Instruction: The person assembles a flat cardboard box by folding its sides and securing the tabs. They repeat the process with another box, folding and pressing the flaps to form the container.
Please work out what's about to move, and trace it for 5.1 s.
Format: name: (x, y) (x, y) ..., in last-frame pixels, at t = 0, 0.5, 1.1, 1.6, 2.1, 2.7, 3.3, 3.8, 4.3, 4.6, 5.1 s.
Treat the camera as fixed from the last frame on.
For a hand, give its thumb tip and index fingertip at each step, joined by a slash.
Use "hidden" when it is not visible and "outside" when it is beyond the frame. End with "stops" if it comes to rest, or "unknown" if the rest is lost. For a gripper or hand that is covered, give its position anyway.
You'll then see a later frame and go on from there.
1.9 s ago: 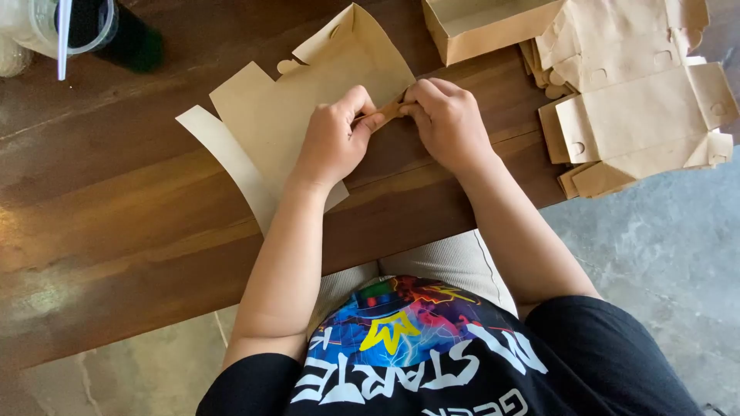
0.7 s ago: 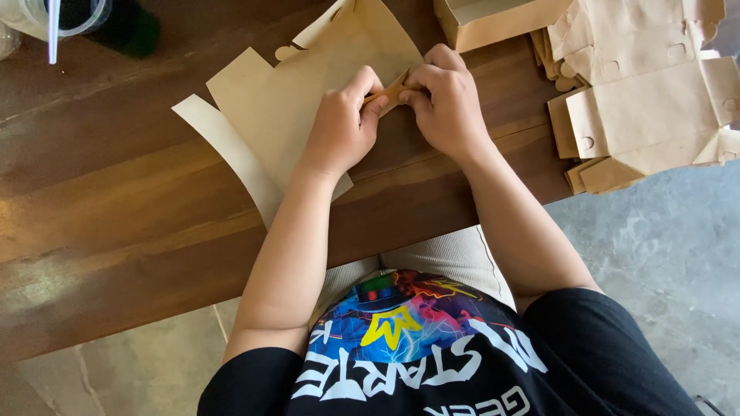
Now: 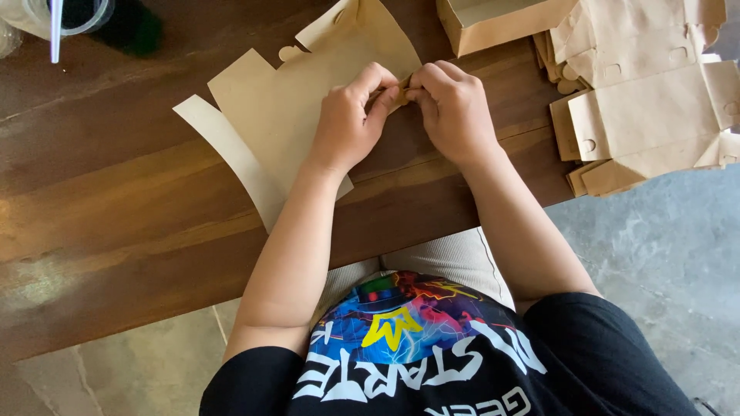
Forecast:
brown cardboard food box: (297, 106) (297, 110) (300, 106) (370, 142) (370, 139) (335, 109) (329, 115) (345, 59) (347, 33) (351, 36) (380, 40)
left hand: (394, 90)/(396, 92) (396, 99)/(399, 85) (415, 121)/(403, 123) (405, 230)/(394, 241) (317, 200)/(342, 160) (281, 113)/(279, 98) (274, 62)/(265, 31) (288, 146)/(269, 107) (292, 110)/(291, 121) (302, 109)/(300, 111) (312, 121)/(314, 135)
right hand: (422, 87)/(417, 96) (419, 91)/(415, 71) (425, 100)/(430, 113) (457, 128)/(447, 109) (441, 150)/(413, 138) (380, 157)/(376, 157) (342, 187)/(349, 180) (354, 129)/(355, 128) (348, 97)/(350, 99) (364, 101)/(357, 101) (387, 110)/(364, 79)

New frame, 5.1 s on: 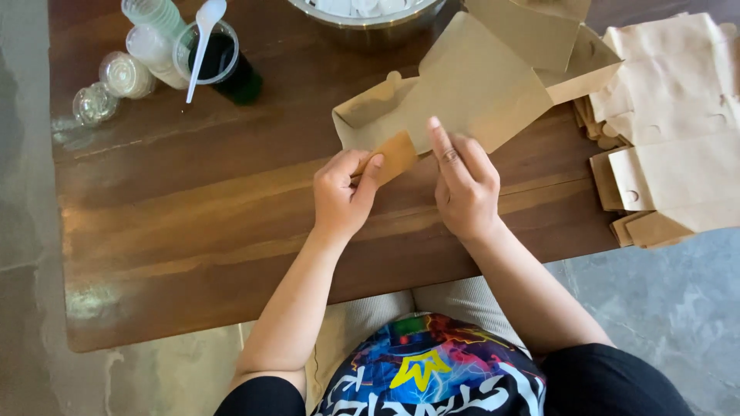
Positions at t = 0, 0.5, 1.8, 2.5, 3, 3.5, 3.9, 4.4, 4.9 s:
left hand: (382, 158)/(380, 169) (376, 149)/(377, 163) (410, 155)/(411, 166) (411, 152)/(413, 165) (413, 155)/(418, 166) (417, 154)/(420, 167) (416, 152)/(419, 163) stops
right hand: (447, 152)/(430, 126) (447, 161)/(472, 114) (440, 148)/(439, 166) (431, 148)/(437, 152) (447, 147)/(438, 148) (458, 150)/(443, 154) (458, 149)/(442, 147) (462, 146)/(447, 146) (452, 145)/(437, 137)

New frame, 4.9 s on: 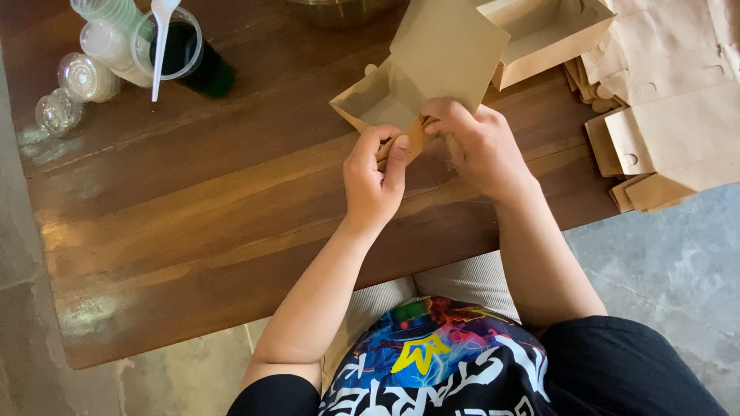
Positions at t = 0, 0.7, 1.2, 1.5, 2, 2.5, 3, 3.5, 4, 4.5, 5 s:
brown cardboard food box: (421, 76) (421, 78) (442, 97) (430, 118) (364, 104) (331, 91) (347, 11) (376, 24) (371, 23) stops
left hand: (402, 138)/(404, 141) (408, 139)/(407, 143) (324, 150)/(329, 124) (299, 140)/(356, 91) (323, 141)/(319, 109) (287, 128)/(296, 124) (283, 64)/(289, 60) (324, 30)/(331, 48) (323, 29)/(329, 45) (320, 23)/(328, 47) (332, 28)/(332, 54)
right hand: (440, 121)/(423, 114) (431, 135)/(428, 117) (474, 140)/(464, 148) (490, 158)/(477, 160) (441, 135)/(413, 93) (392, 167)/(392, 139) (354, 83)/(336, 81) (369, 54)/(368, 64) (366, 37)/(365, 44) (365, 32)/(363, 36) (360, 33)/(356, 36)

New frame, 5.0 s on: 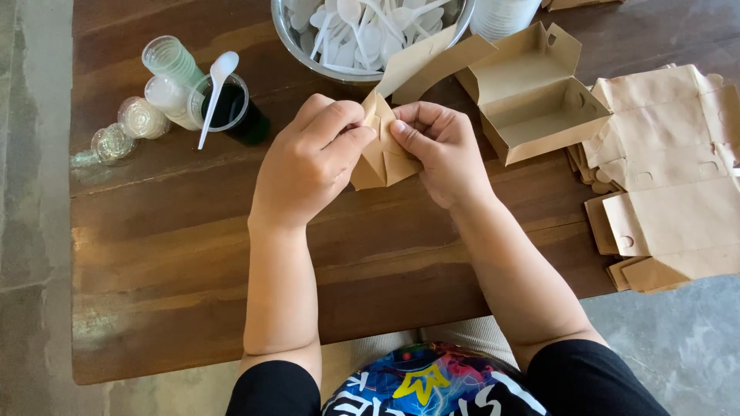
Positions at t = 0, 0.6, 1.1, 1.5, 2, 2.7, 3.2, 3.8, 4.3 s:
brown cardboard food box: (395, 113) (403, 111) (411, 112) (418, 116) (419, 121) (430, 116) (437, 118) (384, 147) (357, 172)
left hand: (365, 121)/(362, 140) (368, 106)/(378, 78) (369, 108)/(393, 86) (378, 117)/(405, 100) (384, 120)/(410, 101) (386, 122)/(408, 92) (404, 137)/(420, 94) (356, 155)/(366, 144) (322, 167)/(330, 185)
right hand: (388, 119)/(384, 121) (394, 121)/(389, 125) (399, 116)/(393, 119) (399, 111)/(390, 121) (407, 119)/(399, 127) (417, 115)/(413, 124) (410, 119)/(404, 128) (378, 166)/(355, 157) (405, 148)/(391, 142)

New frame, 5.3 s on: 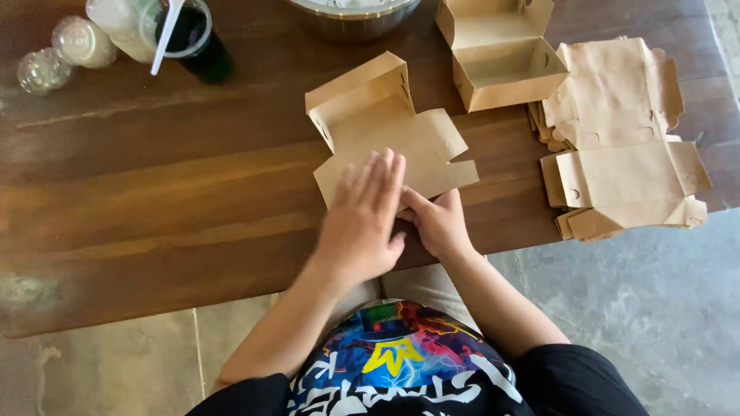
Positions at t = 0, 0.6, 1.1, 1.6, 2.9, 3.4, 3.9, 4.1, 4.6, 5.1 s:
brown cardboard food box: (382, 136) (359, 143) (361, 142) (357, 140) stops
left hand: (397, 236)/(403, 158) (382, 222)/(384, 180) (416, 217)/(407, 154) (413, 207)/(406, 152) (414, 198)/(399, 134) (401, 195)/(397, 135) (403, 192)/(397, 136) (408, 195)/(396, 137) (396, 196)/(400, 147) (411, 194)/(398, 151)
right hand: (401, 193)/(417, 178) (413, 191)/(421, 139) (414, 193)/(439, 144) (420, 176)/(419, 138) (444, 207)/(457, 167) (440, 190)/(434, 158) (431, 203)/(425, 159) (444, 203)/(440, 151) (421, 209)/(406, 186) (415, 203)/(411, 199)

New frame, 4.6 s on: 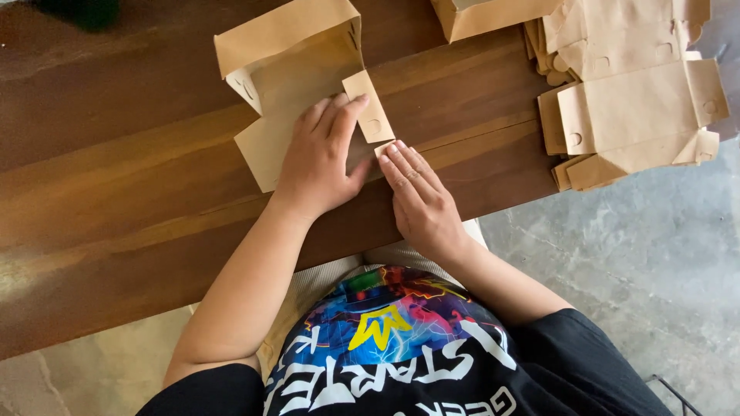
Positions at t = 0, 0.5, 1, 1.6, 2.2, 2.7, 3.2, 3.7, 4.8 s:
left hand: (369, 161)/(367, 101) (386, 159)/(365, 106) (384, 158)/(365, 104) (381, 165)/(362, 103) (382, 167)/(362, 104) (387, 171)/(360, 102) (392, 161)/(360, 95) stops
right hand: (399, 182)/(378, 156) (392, 175)/(386, 170) (390, 147)/(384, 119) (388, 140)/(377, 105) (379, 132)/(376, 112) (390, 167)/(387, 143) (391, 164)/(385, 129) (391, 160)/(383, 125) (402, 195)/(396, 167)

